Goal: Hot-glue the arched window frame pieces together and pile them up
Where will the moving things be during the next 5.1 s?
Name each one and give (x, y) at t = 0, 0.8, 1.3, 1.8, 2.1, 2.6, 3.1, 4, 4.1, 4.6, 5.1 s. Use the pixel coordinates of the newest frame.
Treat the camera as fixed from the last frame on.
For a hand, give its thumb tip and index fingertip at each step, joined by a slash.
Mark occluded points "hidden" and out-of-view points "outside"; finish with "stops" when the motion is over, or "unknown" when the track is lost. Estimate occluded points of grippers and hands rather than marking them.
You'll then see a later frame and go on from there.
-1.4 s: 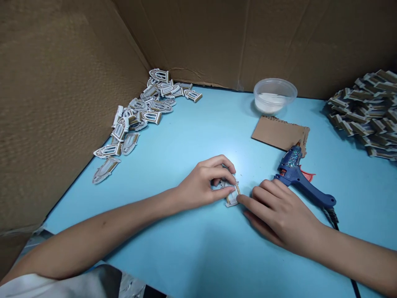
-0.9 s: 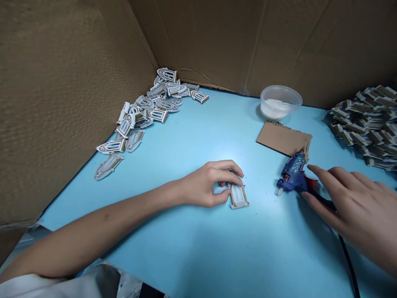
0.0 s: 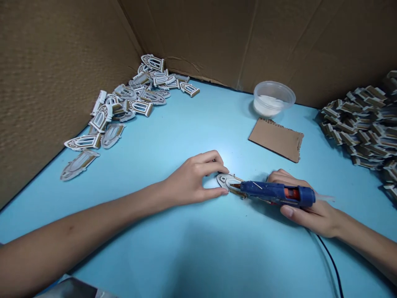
blue hot glue gun: (275, 193) (270, 188) (270, 189) (270, 189) (269, 189) (268, 190) (293, 186) (297, 169) (299, 176) (268, 202) (266, 199)
white and gold arched window frame: (232, 184) (233, 187) (234, 187) (233, 187) (233, 188) (233, 188) (238, 187) (223, 191) (222, 192) (230, 201) (232, 200)
left hand: (227, 191)/(230, 176) (231, 194)/(232, 177) (231, 194)/(232, 177) (230, 194)/(232, 178) (231, 194)/(232, 178) (230, 195)/(232, 178) (233, 195)/(234, 179) (209, 185)/(228, 180) (211, 188)/(226, 180) (220, 208)/(228, 185) (221, 207)/(229, 185)
right hand: (278, 206)/(276, 206) (268, 198)/(273, 201) (268, 198)/(274, 200) (268, 198)/(273, 200) (267, 198)/(272, 199) (268, 198)/(271, 199) (295, 197)/(272, 199) (299, 177)/(282, 183) (297, 186)/(281, 187) (268, 212)/(272, 214) (266, 208)/(270, 212)

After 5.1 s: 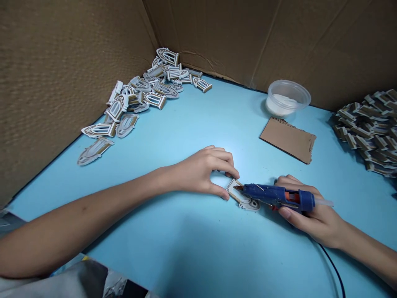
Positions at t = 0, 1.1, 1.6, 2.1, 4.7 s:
blue hot glue gun: (277, 197) (277, 196) (278, 196) (311, 171) (312, 168)
right hand: (276, 206)/(279, 210) (275, 204)/(289, 212) (275, 204)/(290, 213) (308, 185)/(288, 180) (354, 156)/(345, 141)

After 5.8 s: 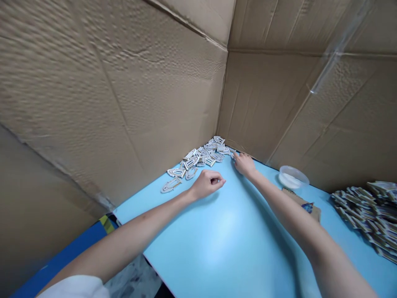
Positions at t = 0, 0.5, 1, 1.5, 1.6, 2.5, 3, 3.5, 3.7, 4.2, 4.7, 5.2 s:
white and gold arched window frame: (234, 154) (264, 219) (297, 236) (303, 239) (303, 239) (298, 236) (287, 223) (284, 219) (284, 221) (282, 223) (283, 223) (280, 225)
small translucent window pane: hidden hidden hidden hidden hidden (278, 193) (271, 229) (274, 229) (273, 233) (269, 234) (269, 233) (267, 236)
left hand: (225, 181)/(221, 187) (238, 212)/(235, 216) (286, 205)/(289, 201) (299, 183)/(294, 177) (298, 183)/(293, 177) (288, 198)/(284, 189) (271, 226)/(269, 229) (274, 225)/(268, 228) (270, 223)/(262, 229) (267, 223)/(264, 228) (262, 225)/(266, 231) (263, 223)/(267, 231)
right hand: (233, 164)/(235, 158) (266, 227)/(260, 226) (281, 257)/(270, 236) (280, 260)/(270, 240) (280, 260)/(270, 241) (283, 260)/(271, 240) (289, 267)/(278, 238) (291, 263)/(279, 238) (288, 260)/(277, 245) (285, 262)/(274, 245) (287, 263)/(273, 245) (284, 268)/(270, 249)

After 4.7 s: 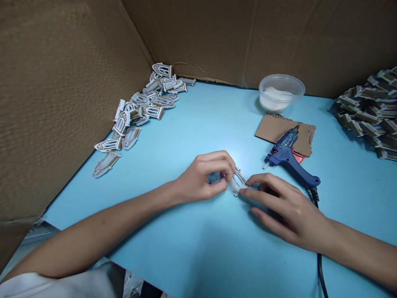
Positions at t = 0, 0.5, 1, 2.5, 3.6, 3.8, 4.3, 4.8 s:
blue hot glue gun: (283, 153) (283, 153) (283, 153) (283, 153) (288, 197) (282, 193) (280, 192) (279, 192)
white and gold arched window frame: (238, 182) (236, 185) (231, 189) (229, 184) (236, 190) stops
left hand: (226, 177)/(229, 185) (227, 176)/(231, 184) (231, 177)/(231, 185) (219, 178)/(227, 184) (231, 199)/(235, 181) (233, 201)/(238, 181) (236, 201)/(238, 180) (238, 202)/(238, 180)
right hand: (257, 210)/(240, 197) (255, 212)/(238, 199) (254, 216)/(235, 200) (253, 218)/(236, 201) (281, 207)/(288, 209) (276, 202)/(284, 207) (275, 201)/(281, 202) (276, 201)/(277, 199)

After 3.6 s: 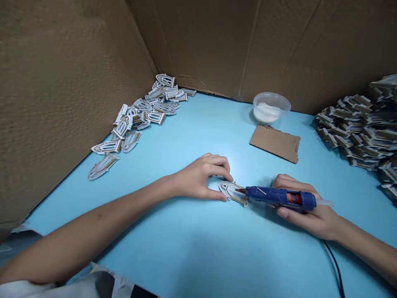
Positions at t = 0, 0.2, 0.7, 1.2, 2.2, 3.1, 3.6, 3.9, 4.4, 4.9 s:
blue hot glue gun: (279, 198) (272, 193) (269, 190) (268, 190) hidden (284, 199) (272, 197) stops
white and gold arched window frame: (233, 192) (234, 192) (235, 191) (234, 191) (238, 192) (236, 204) (241, 199) stops
left hand: (228, 201)/(232, 184) (230, 203)/(234, 184) (233, 202)/(235, 183) (235, 204)/(234, 183) (237, 210)/(239, 182) (225, 195)/(241, 186) (230, 207)/(235, 187) stops
right hand: (273, 206)/(279, 208) (269, 202)/(276, 206) (268, 202)/(273, 203) (268, 201)/(269, 200) unknown

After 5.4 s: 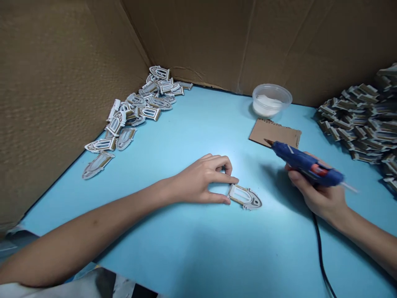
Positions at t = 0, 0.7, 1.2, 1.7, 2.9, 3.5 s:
blue hot glue gun: (304, 164) (281, 162) (287, 169) hidden hidden hidden
white and gold arched window frame: (244, 197) (346, 114) outside hidden hidden hidden
left hand: (231, 205)/(239, 184) (338, 131)/(321, 114) outside outside (141, 109)/(145, 110) (141, 107)/(148, 109)
right hand: (288, 175)/(289, 171) (296, 160)/(300, 153) (288, 163)/(301, 155) unknown

